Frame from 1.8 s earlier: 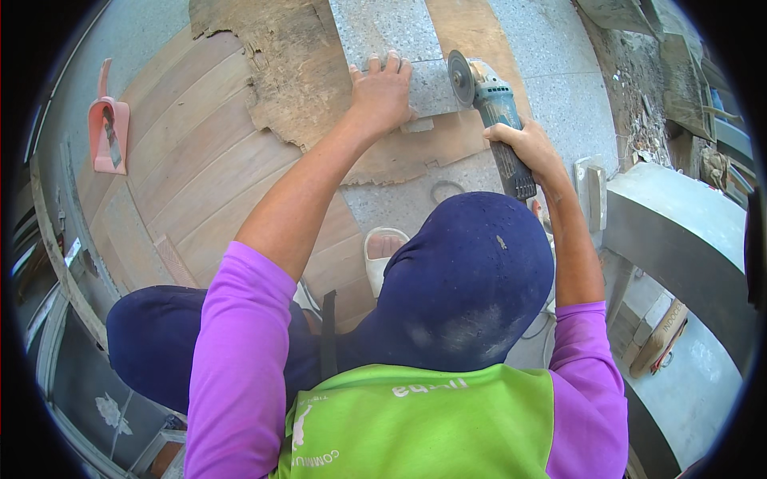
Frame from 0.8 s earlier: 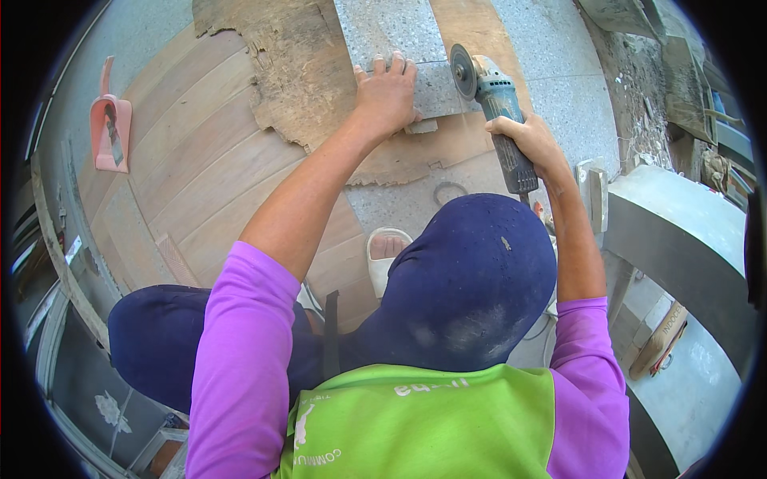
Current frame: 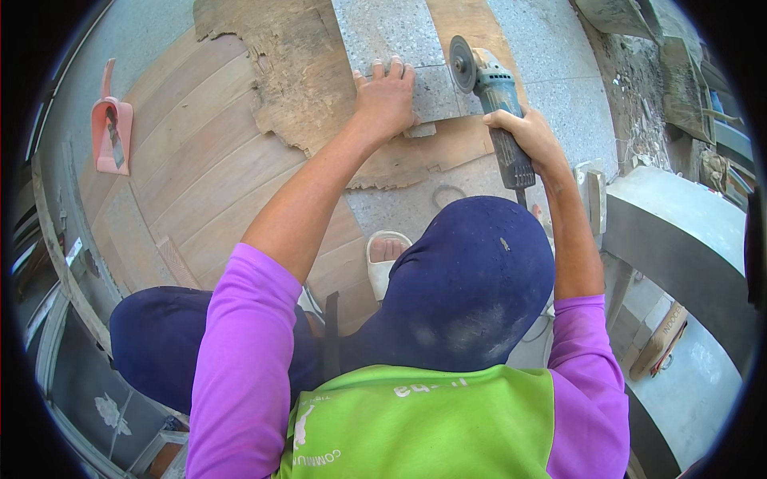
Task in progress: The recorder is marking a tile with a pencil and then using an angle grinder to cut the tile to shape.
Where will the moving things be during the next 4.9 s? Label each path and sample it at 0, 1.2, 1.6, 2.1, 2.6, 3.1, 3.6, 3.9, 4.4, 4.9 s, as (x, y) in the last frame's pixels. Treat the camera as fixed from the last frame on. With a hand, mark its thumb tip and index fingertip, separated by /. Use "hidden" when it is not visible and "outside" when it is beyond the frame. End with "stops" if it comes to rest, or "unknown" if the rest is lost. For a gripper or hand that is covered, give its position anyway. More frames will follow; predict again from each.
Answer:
teal and black angle grinder: (500, 105) (502, 159) (502, 158) (502, 155) (502, 154) (502, 156) (501, 152) (500, 150) (499, 149) (499, 143)
right hand: (490, 119)/(498, 127) (496, 185)/(507, 182) (497, 183)/(505, 181) (496, 180)/(505, 178) (497, 178)/(503, 176) (496, 177)/(502, 172) (495, 173)/(500, 172) (494, 171)/(500, 170) (493, 171)/(499, 170) (493, 165)/(498, 163)

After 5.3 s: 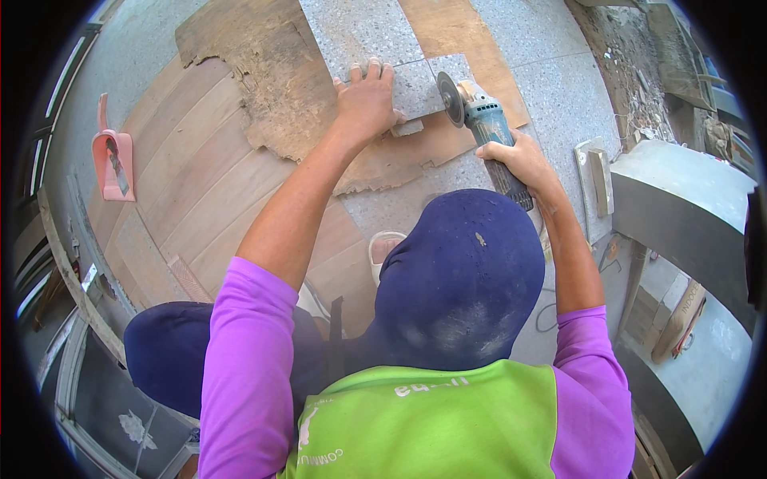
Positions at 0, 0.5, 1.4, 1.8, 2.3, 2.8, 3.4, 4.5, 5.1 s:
teal and black angle grinder: (489, 128) (488, 124) (485, 116) (484, 115) (483, 112) (481, 108) (482, 107) (493, 137) (491, 138)
right hand: (483, 150)/(491, 150) (482, 146)/(489, 148) (479, 137)/(486, 137) (478, 135)/(485, 136) (476, 132)/(483, 131) (475, 127)/(483, 129) (474, 124)/(484, 127) (488, 157)/(495, 156) (484, 158)/(489, 157)

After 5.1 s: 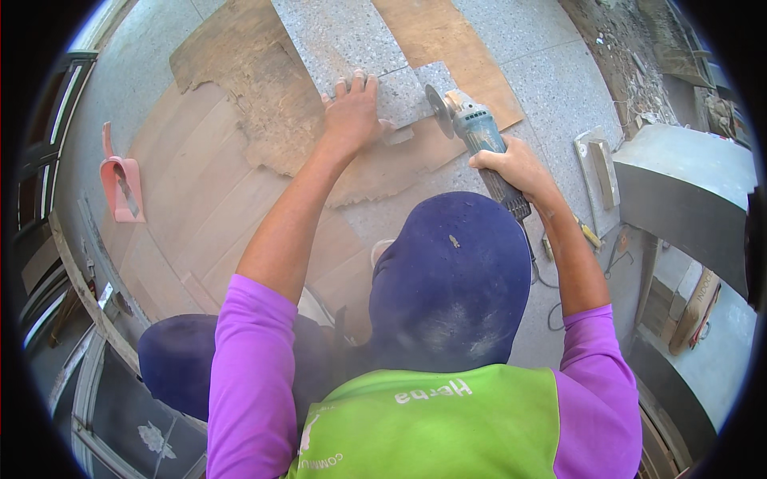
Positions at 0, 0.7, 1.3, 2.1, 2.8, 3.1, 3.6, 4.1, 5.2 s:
teal and black angle grinder: (482, 139) (467, 110) (470, 111) (520, 176) (491, 149) (484, 141) (481, 139) (479, 135) (470, 118)
left hand: (388, 126)/(372, 76) (388, 128)/(372, 77) (386, 129)/(371, 78) (305, 121)/(269, 97) (384, 119)/(363, 72) (387, 121)/(368, 74) unknown
right hand: (475, 160)/(483, 158) (461, 127)/(470, 129) (462, 129)/(471, 132) (513, 190)/(514, 188) (485, 168)/(486, 165) (478, 157)/(480, 156) (476, 157)/(478, 156) (473, 154)/(477, 152) (463, 133)/(465, 132)

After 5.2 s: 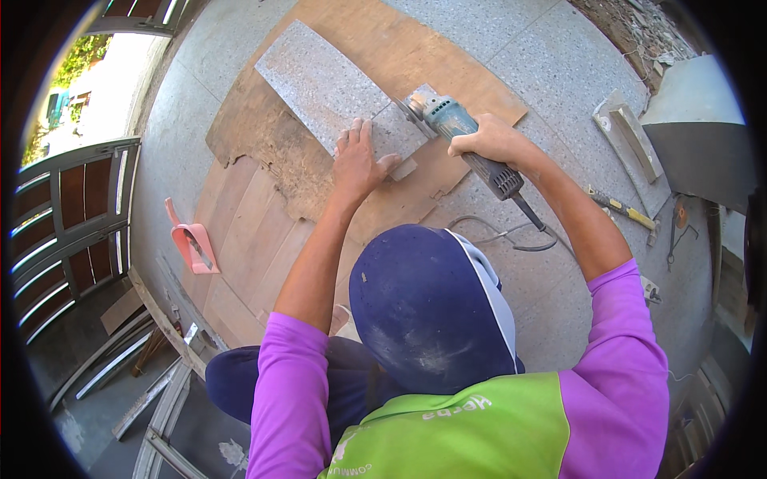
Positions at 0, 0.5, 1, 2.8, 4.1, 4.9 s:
teal and black angle grinder: (461, 132) (455, 123) (454, 123) (477, 150) (459, 131) (454, 127)
right hand: (456, 150)/(464, 147) (451, 142)/(460, 140) (449, 141)/(458, 139) (473, 172)/(483, 165) (455, 150)/(465, 145) (448, 145)/(458, 137)

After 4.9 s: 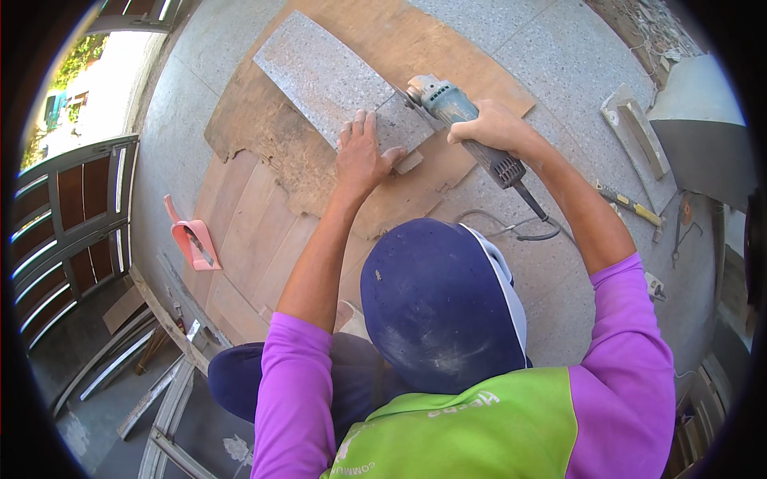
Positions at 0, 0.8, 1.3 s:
teal and black angle grinder: (460, 119) (495, 153) (501, 140)
left hand: (403, 151)/(370, 112) (402, 149)/(369, 111) (442, 160)/(413, 129)
right hand: (455, 137)/(464, 129) (493, 176)/(503, 169) (494, 150)/(493, 148)

